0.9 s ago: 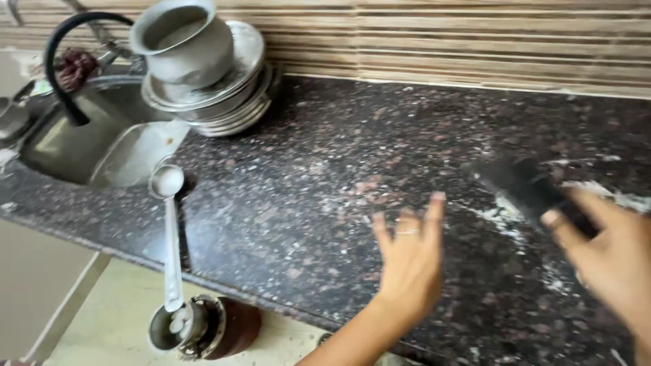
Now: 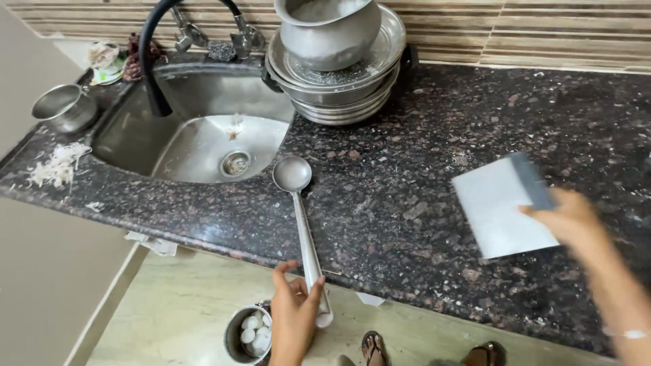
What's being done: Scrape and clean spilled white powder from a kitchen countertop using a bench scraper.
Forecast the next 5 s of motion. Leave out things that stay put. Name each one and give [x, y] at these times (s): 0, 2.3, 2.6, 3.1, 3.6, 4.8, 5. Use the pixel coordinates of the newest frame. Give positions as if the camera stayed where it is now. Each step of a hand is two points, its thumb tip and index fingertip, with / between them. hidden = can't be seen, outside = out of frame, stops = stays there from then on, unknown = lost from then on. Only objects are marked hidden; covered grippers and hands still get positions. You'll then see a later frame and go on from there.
steel bench scraper with black handle: [506, 206] [529, 184] [485, 258] [504, 219] [509, 206] [487, 197] [457, 239]
long-handled steel ladle: [304, 234] [301, 214] stops
left hand: [320, 280]/[295, 262] [348, 242]/[338, 204] [472, 274]/[482, 250] [483, 244]/[494, 224] [484, 233]/[500, 213] [473, 221]/[482, 199] [450, 270]/[455, 247]
right hand: [521, 212]/[533, 196] [569, 213]/[559, 202] [488, 288]/[490, 262] [517, 250]/[515, 242] [528, 231]/[526, 226] [509, 212]/[506, 210] [479, 261]/[475, 255]

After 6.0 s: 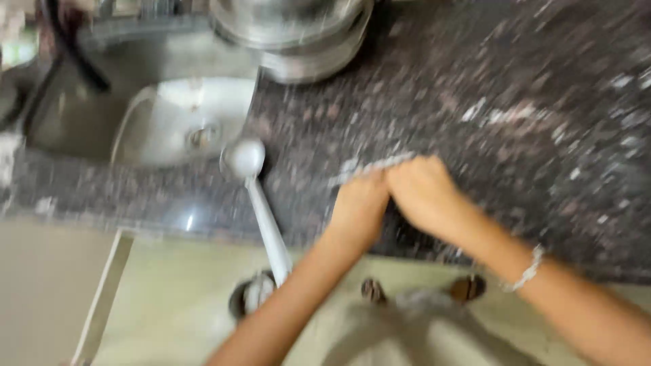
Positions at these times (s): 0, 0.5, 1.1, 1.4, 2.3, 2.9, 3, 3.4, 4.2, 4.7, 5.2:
steel bench scraper with black handle: [374, 175] [390, 182] [386, 154] [383, 162] [393, 158] [346, 170] [370, 156] [514, 129] [363, 212] [459, 196] [386, 191]
left hand: [375, 205]/[385, 189] [372, 210]/[382, 184] [380, 188]/[381, 161] [368, 200]/[375, 163] [366, 177]/[380, 147] [309, 189]/[332, 159] [332, 168]/[356, 144] [480, 137]/[502, 127] [340, 211]/[348, 198] [443, 190]/[457, 170] [365, 186]/[373, 166]
right hand: [401, 185]/[405, 186] [409, 189]/[407, 186] [398, 179]/[391, 167] [398, 184]/[391, 169] [394, 177]/[396, 168] [339, 194]/[341, 171] [356, 175]/[360, 158] [492, 151]/[490, 156] [385, 210]/[382, 195] [484, 197]/[479, 175] [418, 185]/[409, 175]

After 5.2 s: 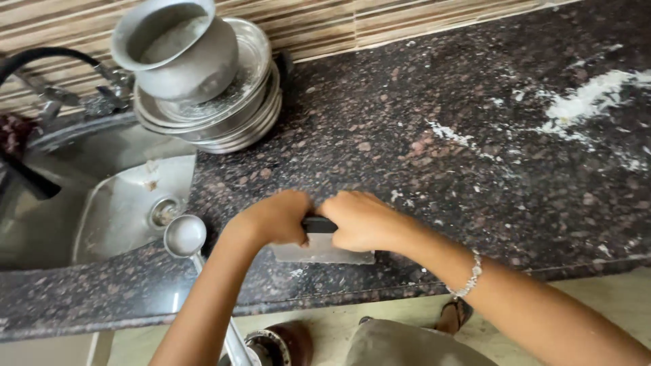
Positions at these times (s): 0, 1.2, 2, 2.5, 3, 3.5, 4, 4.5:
steel bench scraper with black handle: [324, 241] [388, 210] [369, 230] [330, 250] [409, 215] [307, 248] [306, 241] [288, 256]
left hand: [305, 240]/[312, 219] [336, 263]/[330, 257] [201, 211]/[167, 178] [319, 221]/[320, 217] [406, 204]/[398, 190] [280, 286]/[286, 259] [289, 285]/[292, 248] [273, 276]/[285, 255]
right hand: [349, 231]/[342, 222] [394, 217]/[392, 195] [374, 236]/[367, 215] [335, 248]/[331, 223] [415, 222]/[419, 214] [320, 270]/[306, 251] [326, 263]/[309, 245] [313, 278]/[312, 278]

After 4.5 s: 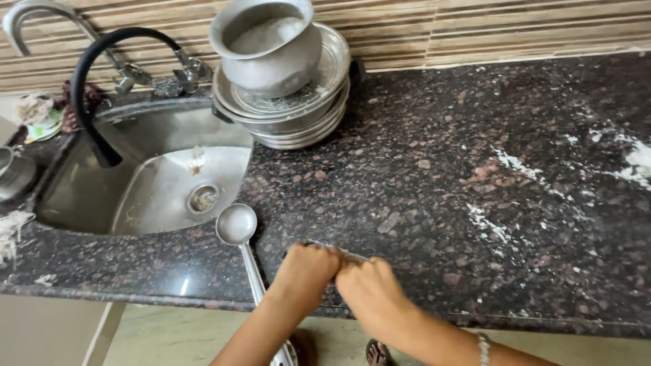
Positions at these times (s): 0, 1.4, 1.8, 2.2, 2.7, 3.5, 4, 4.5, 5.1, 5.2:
steel bench scraper with black handle: [334, 258] outside outside outside [491, 211] [463, 257] [499, 273] [621, 224] outside outside
left hand: [316, 275]/[329, 257] [597, 177]/[625, 189] outside [634, 256]/outside [379, 221]/[384, 200] [438, 240]/[445, 214] [473, 264]/[475, 247] [572, 230]/[593, 213] [614, 270]/[617, 251] [624, 257]/[625, 239]
right hand: [356, 283]/[355, 283] outside outside outside [507, 219]/[517, 216] [471, 254]/[472, 239] [514, 269]/[503, 259] [632, 241]/[625, 223] outside/[644, 253] outside

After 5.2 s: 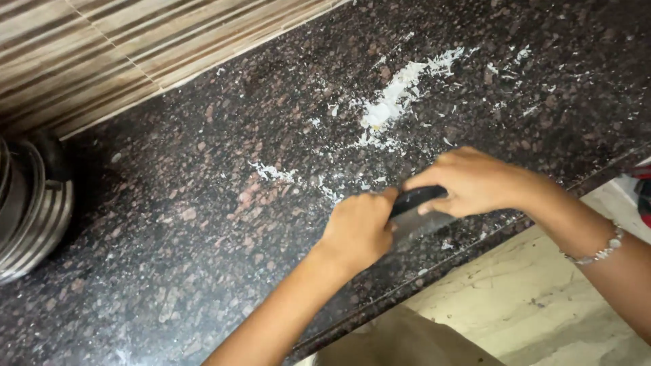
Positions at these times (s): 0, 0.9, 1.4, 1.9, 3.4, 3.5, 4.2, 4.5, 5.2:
steel bench scraper with black handle: [419, 216] [439, 239] [461, 228] [460, 222] [486, 211] [492, 201] [530, 169] [554, 177] [598, 141]
left hand: [392, 234]/[390, 212] [418, 251]/[398, 241] [438, 237]/[428, 218] [435, 229]/[426, 208] [464, 221]/[457, 203] [473, 210]/[464, 190] [518, 184]/[502, 167] [535, 186]/[514, 173] [581, 152]/[559, 142]
right hand: [421, 220]/[412, 207] [443, 231]/[432, 219] [462, 222]/[442, 210] [465, 219]/[449, 213] [489, 208]/[474, 194] [495, 195]/[475, 175] [536, 165]/[505, 151] [556, 170]/[533, 168] [600, 140]/[564, 124]

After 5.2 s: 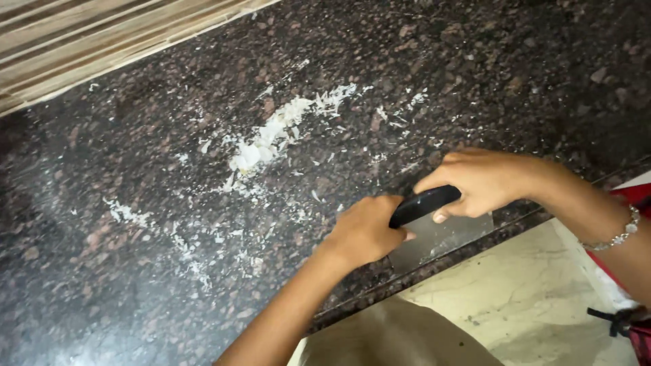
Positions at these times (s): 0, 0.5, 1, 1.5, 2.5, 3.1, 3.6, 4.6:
steel bench scraper with black handle: [435, 224] [417, 193] [465, 175] [538, 141] [402, 143] [539, 179] [496, 213] [592, 138]
left hand: [410, 235]/[400, 215] [381, 213]/[379, 191] [433, 194]/[424, 170] [506, 166]/[492, 148] [403, 156]/[378, 151] [569, 215]/[509, 178] [472, 121]/[451, 153] [321, 216]/[325, 172]
right hand: [438, 223]/[418, 192] [431, 191]/[421, 183] [474, 183]/[460, 167] [547, 144]/[531, 127] [405, 126]/[389, 122] [579, 164]/[561, 149] [526, 218]/[515, 203] [588, 133]/[644, 128]

